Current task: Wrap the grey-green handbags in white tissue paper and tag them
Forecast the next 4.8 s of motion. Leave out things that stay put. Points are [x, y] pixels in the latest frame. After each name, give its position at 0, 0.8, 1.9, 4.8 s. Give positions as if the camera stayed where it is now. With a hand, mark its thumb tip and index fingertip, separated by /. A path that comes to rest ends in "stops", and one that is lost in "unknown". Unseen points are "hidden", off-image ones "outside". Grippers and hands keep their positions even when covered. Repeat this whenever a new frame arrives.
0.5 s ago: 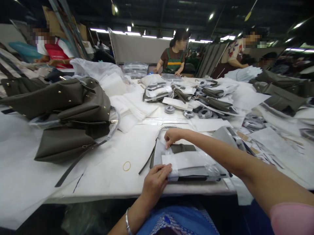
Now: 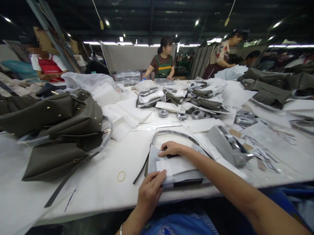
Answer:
left hand: [157, 183]/[166, 174] [158, 184]/[167, 175] [149, 156]/[147, 152] unknown
right hand: [158, 156]/[161, 153] [161, 148]/[162, 152] [212, 163]/[211, 156] [255, 119]/[258, 120]

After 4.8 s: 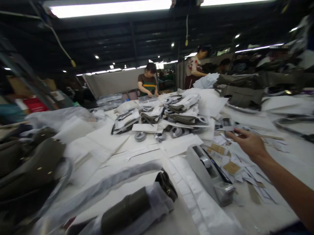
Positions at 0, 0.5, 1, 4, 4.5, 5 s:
grey-green handbag wrapped in tissue: hidden outside outside hidden [126, 211] outside
coiled strap in white wrap: [231, 135] outside outside hidden [111, 188] [105, 194]
narrow paper strip: hidden hidden hidden [270, 200] [272, 190] [146, 208]
right hand: [226, 132]/[232, 131] outside outside [279, 209]/[281, 210] [279, 201]/[275, 202] outside/[151, 220]

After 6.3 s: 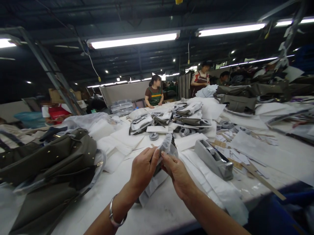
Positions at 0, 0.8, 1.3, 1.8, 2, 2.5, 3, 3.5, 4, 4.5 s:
grey-green handbag wrapped in tissue: [157, 175] [157, 174] [159, 175] [161, 175] [161, 175] [162, 175] [163, 173] [172, 164] [167, 179] [166, 171]
coiled strap in white wrap: [162, 155] [158, 161] [160, 163] [159, 165] [162, 164] [164, 163] [164, 163] [167, 159] [161, 167] [154, 165]
narrow paper strip: [161, 154] [158, 156] [160, 157] [160, 160] [162, 159] [161, 161] [161, 163] [163, 160] [160, 159] [158, 159]
left hand: [158, 151]/[161, 152] [157, 156]/[149, 144] [161, 158]/[159, 153] [160, 158]/[158, 154] [161, 161]/[158, 155] [162, 163]/[161, 157] [158, 164]/[161, 159] [159, 173]/[163, 160] [163, 161]/[160, 155] [161, 161]/[156, 155]
right hand: [162, 153]/[158, 157] [161, 157]/[156, 161] [163, 160]/[159, 164] [167, 164]/[162, 156] [164, 163]/[161, 159] [164, 163]/[163, 164] [164, 163]/[164, 166] [165, 163]/[164, 165] [165, 163]/[163, 156] [211, 154]/[211, 155]

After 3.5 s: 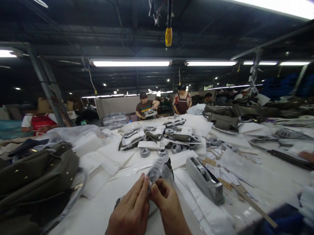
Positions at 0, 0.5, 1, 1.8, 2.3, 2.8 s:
grey-green handbag wrapped in tissue: [158, 186] [151, 205] [152, 194] [152, 195] [153, 194] [145, 198]
coiled strap in white wrap: [154, 180] [146, 190] [140, 188] [142, 186] [141, 187] [146, 187]
piece of clear tape: hidden hidden hidden [224, 195] [199, 197] [151, 188]
left hand: [144, 197]/[150, 181] [149, 183]/[147, 175] [148, 182]/[143, 175] [147, 180]/[144, 175] [148, 181]/[145, 176] [149, 189]/[148, 183]
right hand: [151, 185]/[150, 187] [151, 185]/[150, 177] [200, 174]/[200, 175] [221, 187]/[221, 192] [201, 196]/[200, 197] [151, 189]/[151, 196]

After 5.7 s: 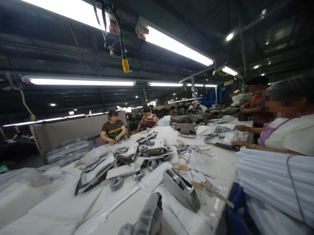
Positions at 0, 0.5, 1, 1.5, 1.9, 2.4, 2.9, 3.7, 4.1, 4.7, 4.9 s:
coiled strap in white wrap: hidden hidden outside outside outside outside outside [103, 230] outside outside outside
narrow paper strip: hidden hidden outside outside outside outside outside [104, 215] hidden hidden hidden
brown hang tag with string: hidden hidden hidden hidden hidden hidden hidden [199, 193] [195, 183] [187, 156] [182, 166]

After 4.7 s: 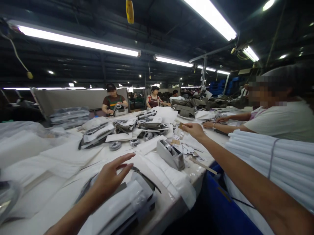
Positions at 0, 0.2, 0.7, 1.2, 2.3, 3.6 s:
brown hang tag with string: [182, 127] [175, 130] [153, 169] [156, 178] [141, 199] [86, 227]
left hand: [134, 164]/[134, 155] [152, 152]/[152, 143] [149, 165]/[151, 161] [129, 160]/[134, 153] [139, 188]/[135, 176] [106, 172]/[110, 174]
right hand: [182, 127]/[181, 126] [174, 129]/[173, 127] [156, 159]/[153, 157] [155, 163]/[151, 161] [131, 200]/[131, 186] [102, 191]/[106, 183]

